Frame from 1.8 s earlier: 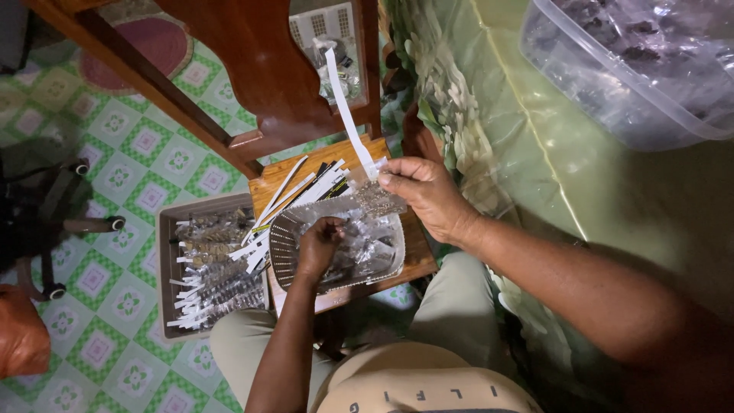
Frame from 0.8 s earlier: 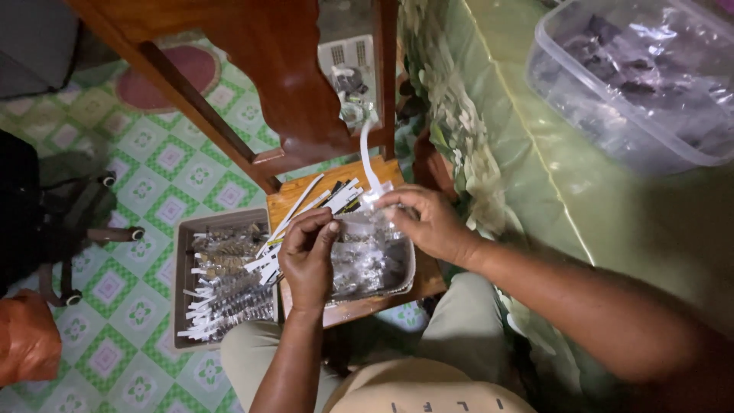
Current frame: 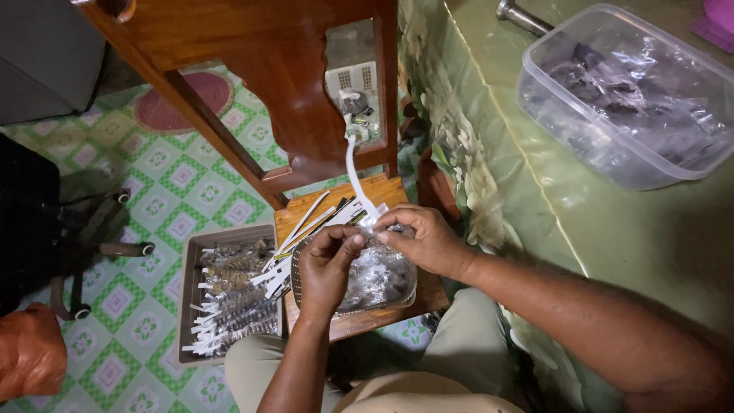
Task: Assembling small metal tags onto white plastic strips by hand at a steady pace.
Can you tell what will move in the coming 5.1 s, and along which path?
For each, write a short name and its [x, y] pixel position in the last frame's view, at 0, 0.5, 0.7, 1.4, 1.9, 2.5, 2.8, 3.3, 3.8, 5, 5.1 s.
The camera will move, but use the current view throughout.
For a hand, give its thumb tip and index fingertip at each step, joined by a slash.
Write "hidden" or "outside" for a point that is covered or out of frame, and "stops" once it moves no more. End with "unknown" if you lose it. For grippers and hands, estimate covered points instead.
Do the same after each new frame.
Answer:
white strip with attached packets: [359, 193] [358, 198] [356, 200] [344, 197] [346, 198] [335, 201] [324, 197] [320, 188] [324, 188] [363, 180] [365, 180]
small clear packet: [368, 231] [365, 233] [367, 233] [347, 239] [363, 231] [366, 235] [368, 236] [375, 229] [380, 228] hidden hidden
left hand: [364, 235]/[359, 230] [354, 235]/[352, 238] [356, 236]/[355, 240] [327, 234]/[326, 234] [346, 221]/[345, 220] [354, 224]/[352, 222] [358, 226]/[354, 230] [368, 231]/[365, 237] [372, 232]/[370, 237] [296, 311]/[293, 304] [306, 311]/[298, 307]
right hand: [378, 235]/[375, 228] [376, 237]/[373, 230] [379, 236]/[376, 231] [384, 230]/[371, 188] [386, 230]/[366, 198] [386, 237]/[364, 208] [387, 234]/[365, 204] [376, 237]/[373, 223] [380, 236]/[380, 226] [392, 217]/[391, 213] [392, 217]/[391, 213]

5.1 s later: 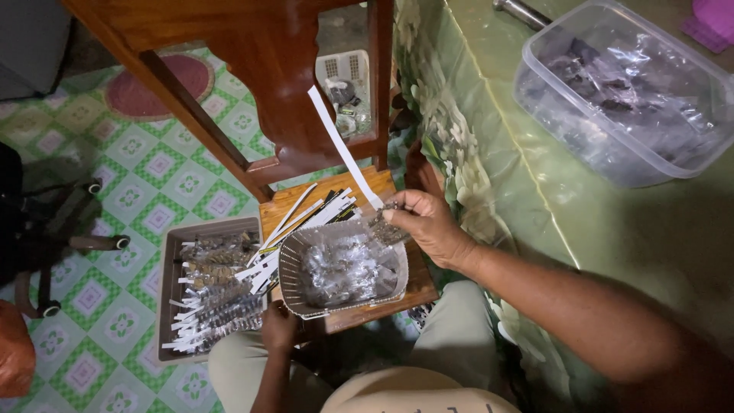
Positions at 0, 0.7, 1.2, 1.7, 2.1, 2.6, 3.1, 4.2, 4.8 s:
white strip with attached packets: [357, 176] [349, 171] [330, 180] [294, 204] [271, 223] [270, 240] [271, 246] [266, 254] [314, 180]
small metal stapler: hidden hidden [260, 262] [325, 257] [328, 260] [341, 257] [343, 260] [340, 256] [319, 259]
left hand: [292, 307]/[284, 304] [304, 304]/[296, 307] [269, 282]/[253, 257] [341, 269]/[324, 245] [340, 274]/[320, 252] [355, 272]/[340, 250] [354, 270]/[340, 258] [351, 268]/[334, 252] [331, 273]/[313, 255]
right hand: [385, 214]/[383, 210] [384, 215]/[380, 209] [381, 227]/[375, 219] [378, 243]/[372, 234] [376, 251]/[370, 245] [374, 255]/[367, 250] [373, 256]/[366, 252] [376, 255]/[368, 249] [385, 233]/[382, 223]

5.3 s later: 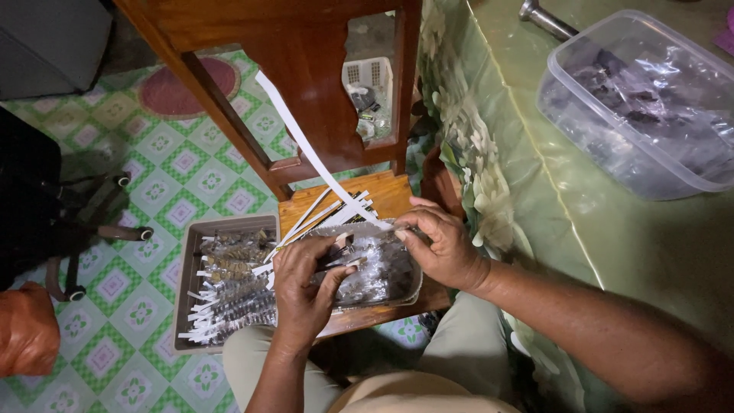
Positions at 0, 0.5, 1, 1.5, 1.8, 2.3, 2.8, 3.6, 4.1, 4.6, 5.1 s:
white strip with attached packets: [330, 181] [308, 211] [299, 225] [294, 236] [299, 236] [296, 235] [374, 190] [403, 178] stops
small metal stapler: [341, 251] [359, 247] [363, 248] [367, 249] [374, 253] [372, 253] [303, 234] hidden hidden hidden hidden
left hand: [353, 266]/[336, 242] [371, 264]/[347, 247] [372, 265]/[360, 240] [373, 261]/[363, 248] [372, 265]/[367, 246] [374, 265]/[367, 258] [315, 245]/[301, 233] [315, 305]/[304, 308] [308, 303]/[301, 304] [312, 305]/[303, 307] [315, 306]/[303, 300]
right hand: [401, 233]/[398, 223] [394, 248]/[389, 242] [392, 251]/[387, 247] [386, 268]/[386, 239] [382, 269]/[375, 239] [377, 268]/[370, 241] [392, 234]/[390, 211] [407, 206]/[403, 194] stops

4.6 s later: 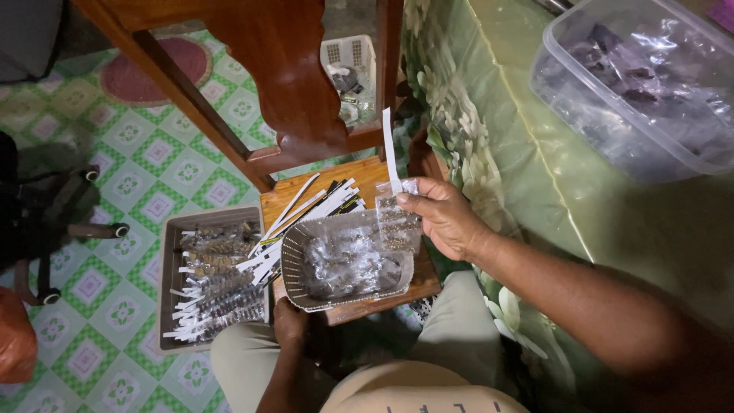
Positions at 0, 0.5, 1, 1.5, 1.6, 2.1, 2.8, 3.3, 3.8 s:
white strip with attached packets: [393, 172] [392, 167] [391, 162] [392, 164] [423, 164] [618, 201] [602, 209] [440, 189] [369, 210]
small clear packet: hidden hidden hidden hidden hidden hidden hidden [385, 241] [359, 252]
left hand: [302, 302]/[293, 304] [305, 303]/[292, 297] [280, 269]/[270, 259] [392, 256]/[394, 250] [423, 256]/[421, 256] [546, 295]/[540, 297] [514, 248]/[522, 242] [376, 238]/[375, 232] [344, 254]/[344, 248]
right hand: [399, 200]/[393, 189] [401, 201]/[396, 188] [398, 193]/[394, 180] [399, 196]/[398, 181] [430, 198]/[429, 180] [610, 235]/[600, 223] [605, 244]/[624, 200] [454, 222]/[440, 211] [385, 247]/[379, 239]

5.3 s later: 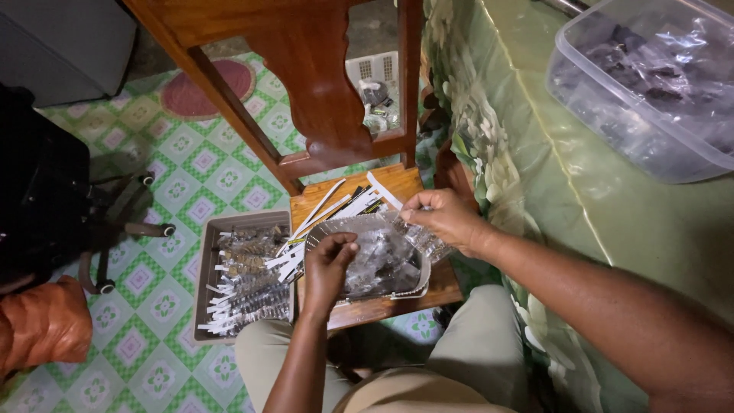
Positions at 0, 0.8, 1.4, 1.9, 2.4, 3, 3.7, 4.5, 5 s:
white strip with attached packets: [392, 201] [414, 238] [375, 209] [361, 202] [360, 204] [353, 199] [355, 194] [332, 193] [327, 191]
small clear packet: [368, 240] [377, 232] [367, 237] [366, 235] [364, 238] [369, 239] [375, 233] [382, 232] [385, 236]
left hand: [358, 246]/[355, 237] [375, 243]/[387, 242] [353, 247]/[353, 241] [350, 243]/[348, 234] [353, 256]/[348, 250] [347, 238]/[349, 239] [357, 238]/[356, 244] [369, 226]/[368, 230] [371, 226]/[369, 234]
right hand: [404, 215]/[401, 212] [403, 230]/[401, 228] [394, 229]/[385, 226] [393, 241]/[382, 232] [395, 243]/[375, 237] [395, 237]/[379, 237] [396, 232]/[383, 207] [394, 240]/[381, 218] [392, 240]/[379, 216]

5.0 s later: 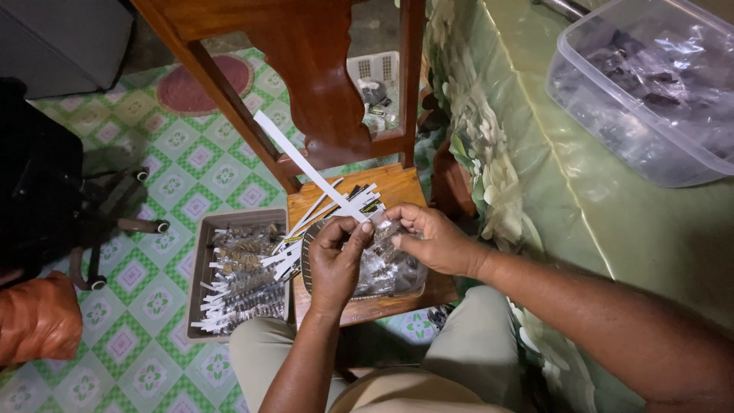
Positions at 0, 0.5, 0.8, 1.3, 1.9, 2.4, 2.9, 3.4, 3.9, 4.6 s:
white strip with attached packets: [327, 188] [327, 190] [328, 192] [324, 195] [327, 195] [344, 177] [344, 179] [338, 187] [304, 211] [296, 225]
small metal stapler: hidden hidden hidden hidden hidden hidden hidden [276, 235] [337, 247] [356, 238]
left hand: [371, 224]/[368, 232] [378, 228]/[372, 240] [379, 231]/[375, 241] [373, 228]/[372, 238] [379, 232]/[378, 232] [300, 284]/[293, 287] [314, 295]/[310, 295] [284, 247]/[269, 223] [347, 259]/[334, 238] [367, 254]/[352, 235]
right hand: [391, 238]/[379, 214] [386, 238]/[381, 226] [389, 238]/[386, 227] [386, 234]/[383, 223] [388, 233]/[386, 225] [396, 219]/[393, 211] [396, 221]/[393, 217] [396, 225]/[393, 218] [390, 238]/[391, 231] [389, 243]/[385, 239]

